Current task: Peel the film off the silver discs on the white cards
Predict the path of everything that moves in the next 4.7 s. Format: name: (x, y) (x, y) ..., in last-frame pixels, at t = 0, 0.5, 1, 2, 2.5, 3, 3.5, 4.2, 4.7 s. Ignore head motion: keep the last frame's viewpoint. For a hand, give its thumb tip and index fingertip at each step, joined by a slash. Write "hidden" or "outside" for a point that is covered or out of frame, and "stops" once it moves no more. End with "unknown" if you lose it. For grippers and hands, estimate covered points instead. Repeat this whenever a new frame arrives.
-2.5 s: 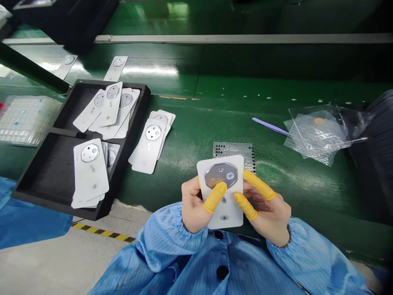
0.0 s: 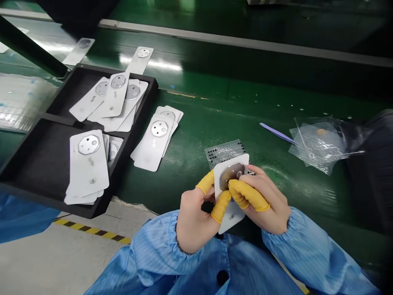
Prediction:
white card with silver disc: (232, 193) (232, 191) (238, 188) (239, 192) (218, 193) (159, 144) stops
clear sheet with black dots: (227, 158) (227, 158) (227, 158) (227, 158) (227, 158) (227, 158) (234, 167) (235, 168) (230, 165)
left hand: (232, 199)/(232, 176) (231, 202)/(238, 171) (232, 202)/(243, 191) (234, 192)/(236, 170) (223, 171)/(223, 172) (164, 128)/(149, 111) (231, 172)/(214, 159) stops
right hand: (238, 194)/(230, 187) (237, 206)/(230, 193) (242, 206)/(237, 197) (246, 198)/(244, 176) (230, 188)/(233, 171) (247, 173)/(245, 164) (251, 174)/(252, 162) (240, 183)/(234, 175) (236, 183)/(232, 172)

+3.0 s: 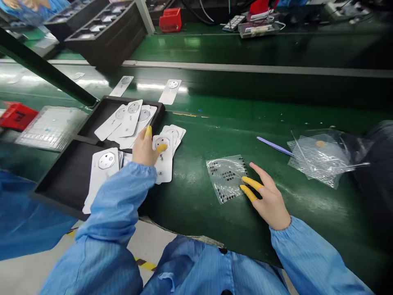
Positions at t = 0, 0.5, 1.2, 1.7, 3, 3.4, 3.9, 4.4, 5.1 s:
white card with silver disc: (170, 91) (170, 91) (170, 91) (170, 91) hidden (224, 182) (238, 204) (230, 193) (217, 193)
clear sheet with black dots: (228, 178) (228, 180) (229, 181) (226, 178) (228, 188) (228, 188) (228, 188) (228, 188) (231, 185)
left hand: (167, 145)/(155, 131) (227, 185)/(212, 172) stops
right hand: (245, 186)/(242, 176) (247, 187)/(247, 175) (237, 196)/(230, 188) (233, 196)/(228, 184) (243, 191)/(242, 184) (254, 191)/(255, 188) (245, 205)/(242, 203) (243, 203)/(241, 181) (240, 177)/(238, 170)

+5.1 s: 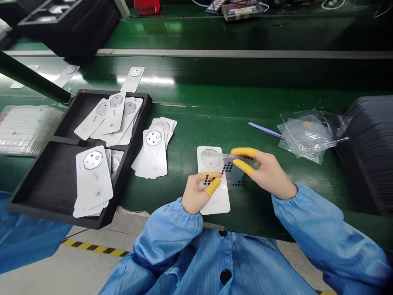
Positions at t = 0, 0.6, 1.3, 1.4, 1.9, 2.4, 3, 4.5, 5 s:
white card with silver disc: (213, 180) (213, 180) (214, 187) (216, 186) (217, 184) (161, 150) (152, 152) stops
white card with silver disc: (133, 79) (133, 79) (133, 79) (133, 79) (133, 79) (133, 79) (133, 79) (161, 65) (165, 67)
clear sheet with black dots: (227, 170) (224, 167) (213, 164) (213, 164) (213, 164) (213, 164) (228, 170) stops
left hand: (226, 181)/(222, 175) (222, 187)/(226, 180) (220, 201)/(208, 168) (222, 202)/(214, 170) (222, 202)/(217, 173) (168, 159)/(154, 141) (226, 183)/(212, 165) (174, 79)/(166, 68) unknown
right hand: (236, 162)/(233, 155) (229, 181)/(224, 177) (222, 184)/(220, 174) (224, 186)/(220, 175) (224, 198)/(215, 179) (236, 174)/(235, 158) (244, 166)/(246, 153) (239, 179)/(236, 174) unknown

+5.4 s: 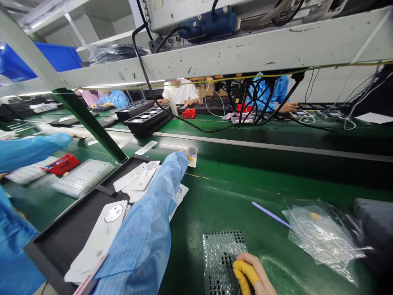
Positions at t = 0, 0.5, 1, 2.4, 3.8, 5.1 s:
white card with silver disc: (191, 157) (235, 271) (231, 292) (176, 239) (218, 269) (218, 269)
clear sheet with black dots: (225, 265) (225, 265) (225, 265) (225, 265) (229, 281) (230, 286)
left hand: (200, 144)/(197, 143) outside/(236, 257) outside (188, 252)/(172, 222) (220, 289)/(226, 266) (218, 289)/(226, 265)

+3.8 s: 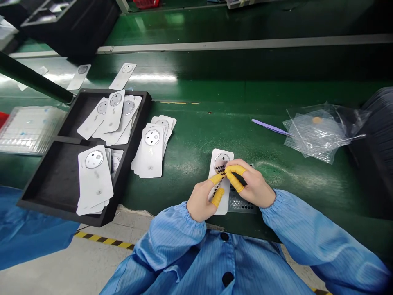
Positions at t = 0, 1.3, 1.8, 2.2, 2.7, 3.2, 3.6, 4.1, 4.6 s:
white card with silver disc: (220, 181) (220, 181) (220, 181) (220, 181) (220, 181) (198, 179) (227, 188) (216, 181) (149, 147)
left hand: (222, 190)/(226, 176) (220, 191)/(226, 175) (220, 192)/(227, 176) (219, 191)/(226, 174) (221, 190)/(227, 173) (199, 187)/(180, 161) (222, 202)/(222, 184) (222, 195)/(222, 182) (145, 150)/(138, 138)
right hand: (230, 177)/(224, 173) (230, 177)/(224, 172) (232, 176)/(225, 172) (232, 179)/(223, 172) (234, 170)/(229, 169) (233, 171)/(229, 168) (231, 180)/(226, 175) (220, 192)/(212, 167) (245, 168)/(243, 164)

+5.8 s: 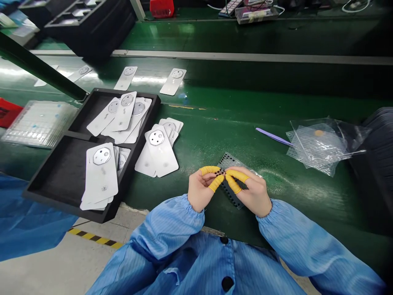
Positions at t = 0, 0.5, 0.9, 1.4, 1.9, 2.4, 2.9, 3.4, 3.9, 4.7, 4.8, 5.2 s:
white card with silver disc: (173, 81) (173, 81) (181, 74) (178, 78) (176, 66) (246, 188) (235, 189) (204, 171) (221, 188) stops
clear sheet with black dots: (236, 178) (232, 192) (240, 196) (240, 196) (240, 196) (240, 196) (240, 196) (240, 196) (246, 190) (249, 179) stops
left hand: (228, 179)/(219, 171) (214, 178)/(206, 157) (191, 69)/(186, 67) (187, 66)/(184, 64) (188, 57)/(184, 56) (243, 198)/(239, 173) (234, 204)/(236, 179) (214, 179)/(177, 147) (223, 183)/(218, 174) (227, 192)/(231, 185) stops
right hand: (230, 179)/(225, 176) (235, 178)/(231, 176) (237, 180)/(232, 173) (237, 181)/(231, 178) (237, 179)/(233, 175) (250, 183)/(253, 180) (242, 202)/(236, 187) (240, 185)/(245, 165) (247, 178)/(243, 167) (234, 193)/(227, 186) (233, 193)/(226, 186) (234, 187)/(230, 184)

